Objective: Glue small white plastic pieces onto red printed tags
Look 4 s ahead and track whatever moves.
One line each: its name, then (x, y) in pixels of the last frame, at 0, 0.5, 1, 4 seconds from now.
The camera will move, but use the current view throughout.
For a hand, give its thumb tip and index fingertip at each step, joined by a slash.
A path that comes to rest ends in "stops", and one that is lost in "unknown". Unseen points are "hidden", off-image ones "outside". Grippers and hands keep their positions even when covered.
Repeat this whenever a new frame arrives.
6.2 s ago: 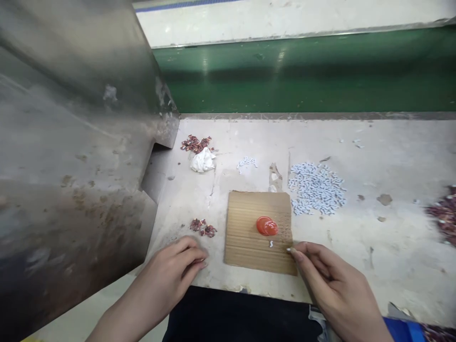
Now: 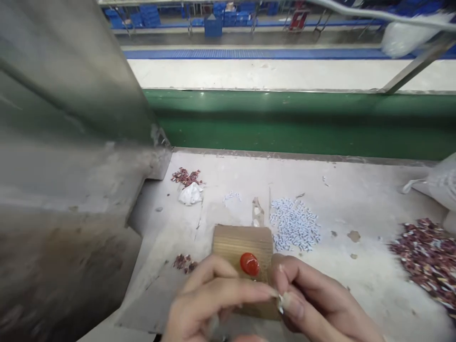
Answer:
red printed tag: hidden (200, 320) (205, 304) (228, 305)
small white plastic piece: (280, 303) hidden hidden (244, 303)

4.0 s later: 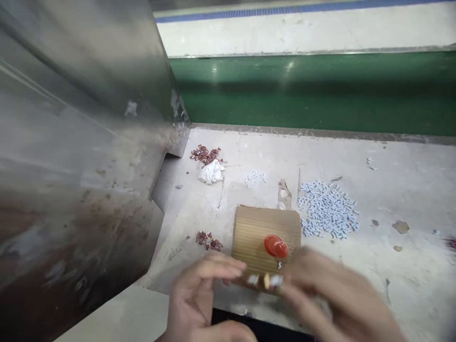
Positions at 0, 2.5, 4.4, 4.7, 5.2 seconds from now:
red printed tag: hidden (235, 282) outside outside outside
left hand: (244, 322)/(232, 278) (241, 295)/(248, 265) outside outside outside

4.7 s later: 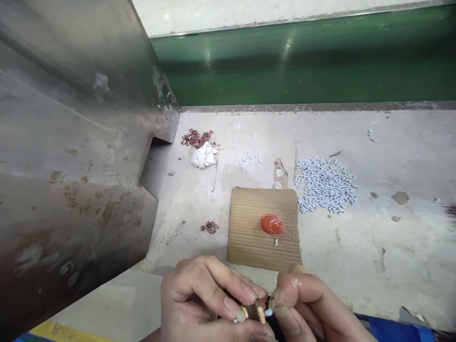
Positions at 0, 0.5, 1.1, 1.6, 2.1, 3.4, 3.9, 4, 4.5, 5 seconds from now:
red printed tag: (252, 313) (264, 314) (235, 260) (202, 243) (201, 241) (226, 275) hidden hidden hidden hidden
small white plastic piece: hidden hidden hidden hidden hidden hidden hidden hidden (298, 235) (285, 230)
left hand: (270, 333)/(231, 318) (287, 340)/(245, 325) (251, 268)/(225, 271) (205, 242)/(188, 249) (206, 242)/(185, 247) (273, 308)/(303, 309) outside/(280, 337) outside/(284, 338) (208, 254)/(212, 250) (203, 259)/(207, 261)

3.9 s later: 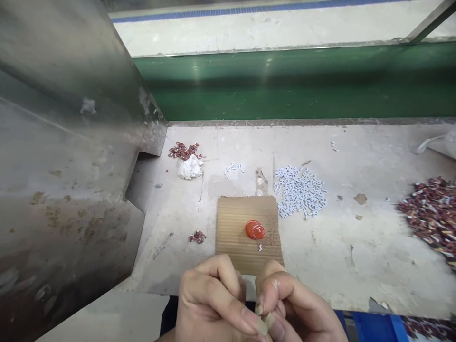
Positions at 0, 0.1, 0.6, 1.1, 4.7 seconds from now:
small white plastic piece: hidden hidden (277, 239) (268, 235) hidden
left hand: outside/(250, 332) outside/(254, 332) (195, 265)/(199, 260) (191, 271)/(194, 272) (252, 331)/(254, 325)

